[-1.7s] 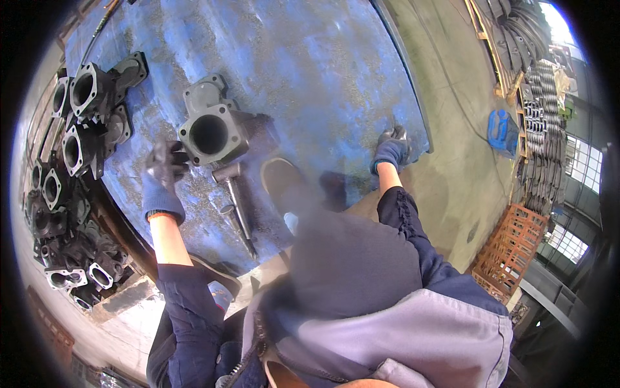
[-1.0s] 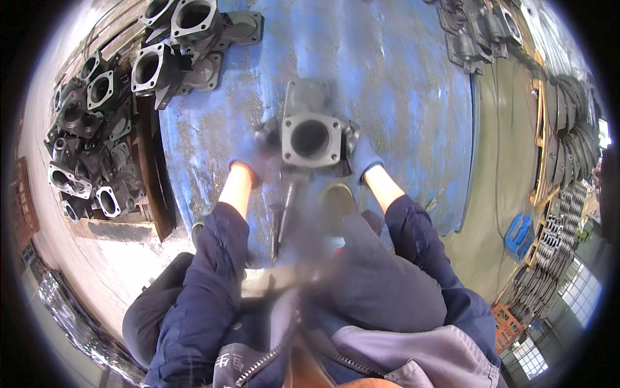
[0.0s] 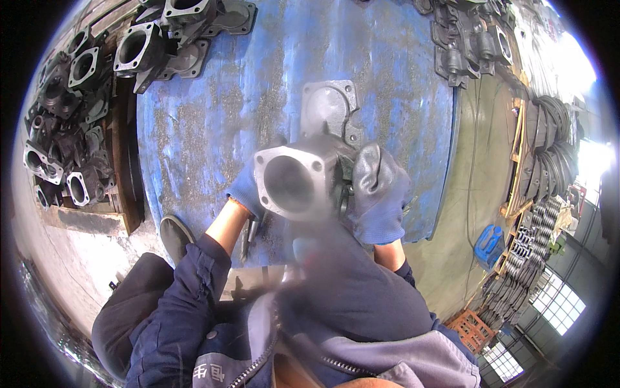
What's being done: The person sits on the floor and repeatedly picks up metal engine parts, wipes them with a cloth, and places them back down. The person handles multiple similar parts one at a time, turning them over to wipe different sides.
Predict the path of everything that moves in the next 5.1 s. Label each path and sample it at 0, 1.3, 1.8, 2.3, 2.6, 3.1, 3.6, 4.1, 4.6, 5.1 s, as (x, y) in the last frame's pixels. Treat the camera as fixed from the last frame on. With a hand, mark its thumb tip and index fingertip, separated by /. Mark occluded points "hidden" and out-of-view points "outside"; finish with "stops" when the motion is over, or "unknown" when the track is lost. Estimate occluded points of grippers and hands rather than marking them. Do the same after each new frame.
dark cast metal flanged housing: (312, 160) (296, 139) (325, 143) (300, 133) (279, 126) (264, 119) (252, 111) (231, 135) (212, 164) (220, 175)
small flat metal scraper: hidden hidden (412, 201) (416, 189) (332, 108) (318, 93) (307, 88) (296, 120) (242, 175) (269, 205)
left hand: (285, 176)/(289, 158) (255, 112)/(256, 112) (310, 159)/(296, 148) (292, 141)/(278, 139) (258, 117)/(261, 108) (242, 113)/(250, 99) (221, 98)/(229, 91) (207, 152)/(205, 137) (189, 172)/(196, 158) (193, 180)/(196, 164)
right hand: (361, 156)/(364, 157) (321, 160)/(320, 147) (399, 197)/(404, 204) (407, 190)/(412, 188) (349, 130)/(345, 114) (331, 118)/(327, 102) (323, 107)/(319, 89) (309, 133)/(293, 120) (264, 189)/(240, 180) (294, 216)/(265, 199)

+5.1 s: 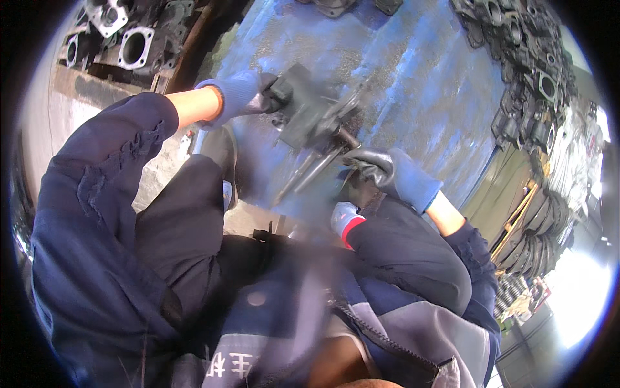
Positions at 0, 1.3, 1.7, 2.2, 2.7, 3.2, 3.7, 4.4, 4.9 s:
dark cast metal flanged housing: (310, 112) (308, 110) (308, 110) (308, 110) (298, 103) (332, 111) (356, 102) stops
small flat metal scraper: (347, 160) hidden hidden hidden (152, 53) (425, 113) (404, 118) (393, 112) (390, 113)
small white and red tube: hidden (190, 154) (195, 152) (191, 154) (189, 147) (187, 140) stops
left hand: (270, 103)/(279, 90) (174, 157)/(178, 157) (177, 155)/(180, 155) (181, 155)/(184, 157) (255, 94)/(263, 75) (313, 85)/(313, 90) (353, 112)/(336, 106) (357, 108)/(344, 100) (353, 110)/(344, 98)
right hand: (366, 180)/(345, 153) (179, 125)/(178, 115) (179, 122)/(177, 117) (174, 124)/(175, 123) (191, 48)/(187, 51) (446, 135)/(425, 119) (425, 147)/(417, 130) (407, 132)/(401, 116) (404, 140)/(400, 120)

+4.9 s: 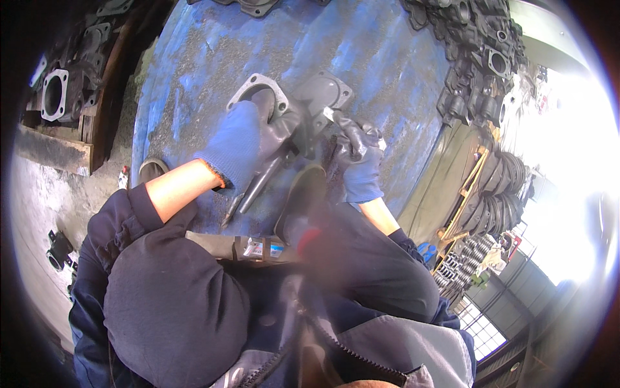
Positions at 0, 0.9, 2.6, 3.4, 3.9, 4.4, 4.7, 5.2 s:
dark cast metal flanged housing: (293, 109) (293, 108) (286, 120) stops
small flat metal scraper: (329, 113) (336, 109) (322, 131) (317, 132) (310, 129) (311, 129) (307, 138) (309, 125)
left hand: (287, 120)/(276, 107) (286, 116)/(268, 109) (248, 122)/(252, 108) (247, 116)/(250, 109) stops
right hand: (347, 140)/(341, 120) (356, 135)/(342, 113) (335, 147)/(333, 134) (330, 157)/(328, 144) (323, 153)/(321, 136) (328, 152)/(318, 139) (326, 154)/(320, 143) (326, 152)/(324, 130)

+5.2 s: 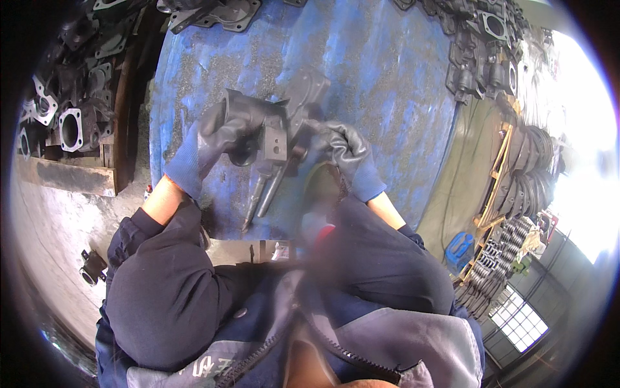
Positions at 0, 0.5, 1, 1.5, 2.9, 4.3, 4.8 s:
dark cast metal flanged housing: (272, 122) (273, 122) (272, 122) (271, 120) (278, 116) (313, 117) (283, 115)
small flat metal scraper: (310, 123) (311, 127) (319, 115) (309, 130) (323, 107) hidden (323, 132)
left hand: (234, 123)/(243, 118) (237, 123)/(242, 117) (237, 124)/(244, 117) (242, 122)/(245, 119) (254, 118)/(254, 115) (304, 104)/(289, 101) (236, 77)/(232, 76)
right hand: (331, 147)/(325, 125) (337, 141)/(327, 128) (339, 134)/(331, 122) (326, 143)/(318, 133) (339, 133)/(337, 104) (325, 141)/(316, 132) (303, 149)/(297, 145)

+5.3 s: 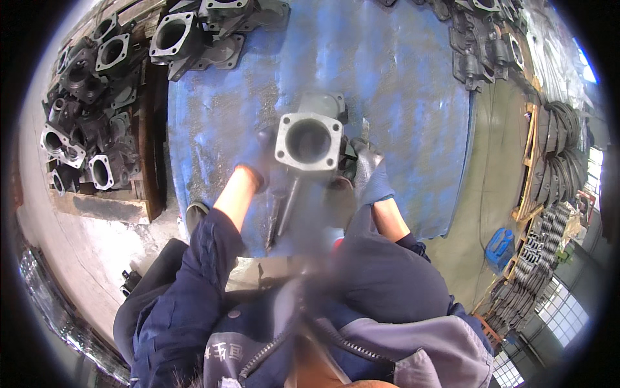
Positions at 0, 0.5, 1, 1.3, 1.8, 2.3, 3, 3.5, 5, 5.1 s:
dark cast metal flanged housing: (312, 138) (355, 135) (372, 140) (362, 137) (335, 139) (349, 145) (355, 145) (358, 146) (351, 130) (348, 129)
small flat metal scraper: (365, 130) (410, 133) (431, 141) (441, 142) (429, 139) (415, 135) (411, 134) (417, 138) (417, 118) (413, 120)
left hand: (279, 138)/(281, 132) (304, 128)/(310, 122) (307, 127)/(309, 128) (316, 134)/(319, 132) (308, 149)/(305, 130) (309, 142)/(305, 128) (312, 146)/(309, 143) (312, 138)/(312, 143) (285, 121)/(302, 128) (284, 123)/(299, 129)
right hand: (347, 147)/(347, 146) (394, 142)/(387, 137) (405, 142)/(398, 140) (426, 138)/(402, 131) (416, 135)/(394, 125) (399, 135)/(385, 134) (396, 147)/(389, 141) (401, 149)/(392, 144) (407, 125)/(391, 125) (405, 126)/(388, 132)

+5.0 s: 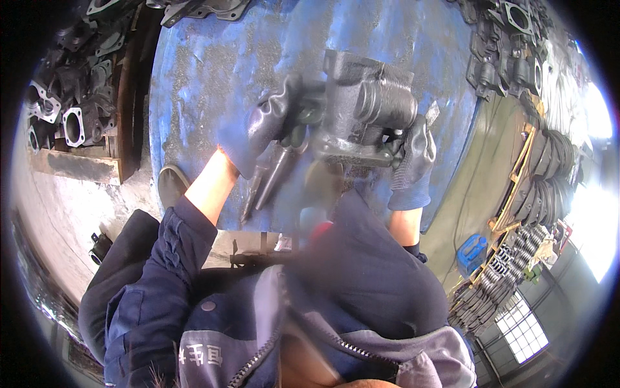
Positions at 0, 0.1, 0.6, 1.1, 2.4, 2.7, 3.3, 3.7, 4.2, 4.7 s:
dark cast metal flanged housing: (358, 109) (355, 106) (307, 102) (296, 115) (265, 74) (248, 71) (226, 68) (226, 64) outside outside
small flat metal scraper: (432, 113) (427, 113) (394, 106) (370, 101) (320, 81) (311, 82) (280, 94) (257, 81) hidden hidden
left hand: (286, 85)/(302, 96) (285, 87)/(297, 97) (248, 77)/(272, 87) (257, 71)/(262, 86) (248, 92)/(239, 68) (226, 90)/(224, 59) (212, 88)/(213, 66) (201, 89)/(211, 55) outside outside
right hand: (420, 117)/(402, 112) (417, 117)/(397, 119) (349, 146)/(359, 116) (332, 128)/(343, 103) (296, 93)/(289, 92) (289, 98)/(278, 84) (267, 86)/(250, 84) (246, 76)/(233, 69) unknown

